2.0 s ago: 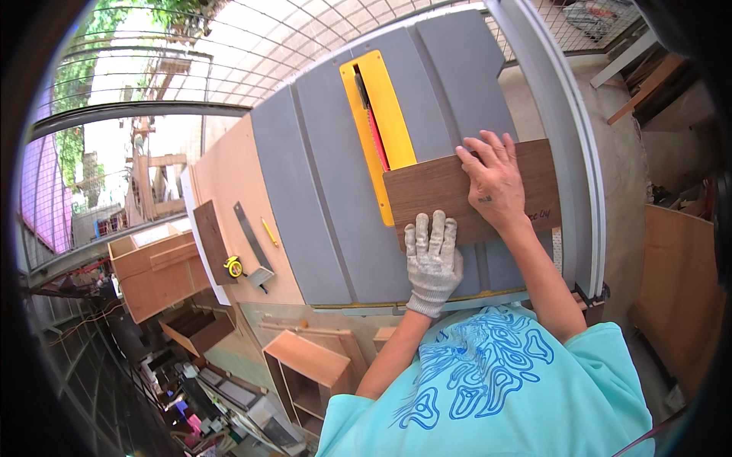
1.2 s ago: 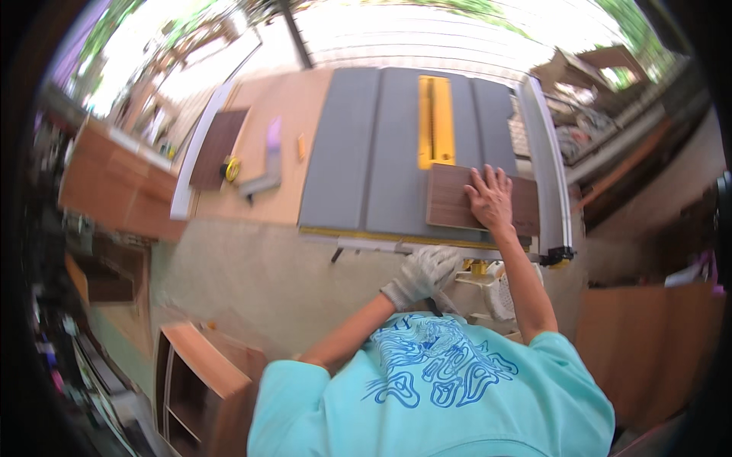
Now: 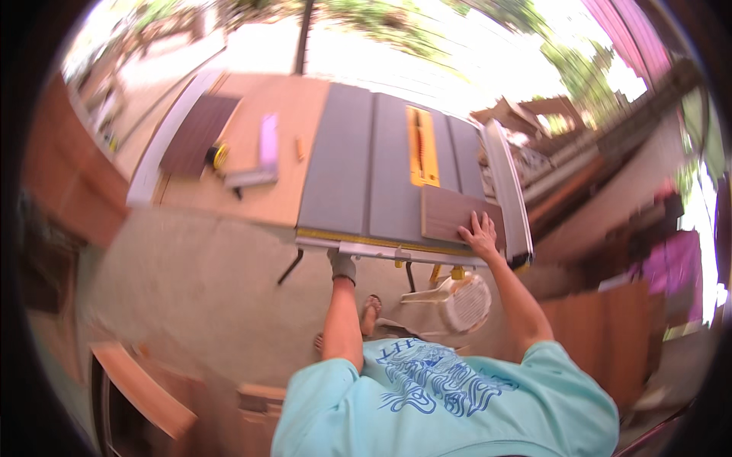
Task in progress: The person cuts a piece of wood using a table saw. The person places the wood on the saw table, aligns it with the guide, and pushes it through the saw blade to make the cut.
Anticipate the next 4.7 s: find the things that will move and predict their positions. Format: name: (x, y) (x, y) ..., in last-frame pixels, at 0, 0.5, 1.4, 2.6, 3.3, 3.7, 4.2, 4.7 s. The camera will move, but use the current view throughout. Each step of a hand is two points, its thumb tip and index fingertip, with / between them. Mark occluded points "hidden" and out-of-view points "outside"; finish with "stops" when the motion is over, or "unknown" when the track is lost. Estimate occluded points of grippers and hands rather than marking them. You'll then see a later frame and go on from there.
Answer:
dark brown wooden board: (462, 218) (460, 219) (456, 220) (452, 186) (450, 184) (451, 180) (448, 175) (449, 173)
left hand: (346, 239)/(345, 236) (326, 243)/(325, 238) (458, 244)/(455, 224) (460, 213)/(455, 189) unknown

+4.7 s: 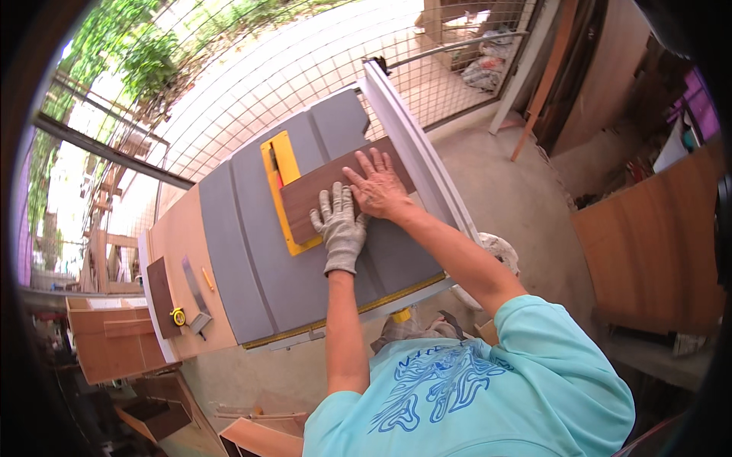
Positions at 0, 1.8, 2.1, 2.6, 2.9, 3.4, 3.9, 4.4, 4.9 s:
dark brown wooden board: (347, 191) (342, 179) (342, 177) (339, 174) (338, 171) (338, 165) (335, 161) (331, 154) (324, 135)
left hand: (366, 215)/(347, 189) (380, 195)/(353, 169) unknown
right hand: (355, 186)/(350, 165) (359, 169)/(350, 155) (359, 168)/(349, 153) (357, 162)/(347, 148) (357, 160)/(347, 146) (356, 156)/(346, 143) (353, 150)/(343, 137) (350, 144)/(340, 131) (339, 124)/(332, 113)

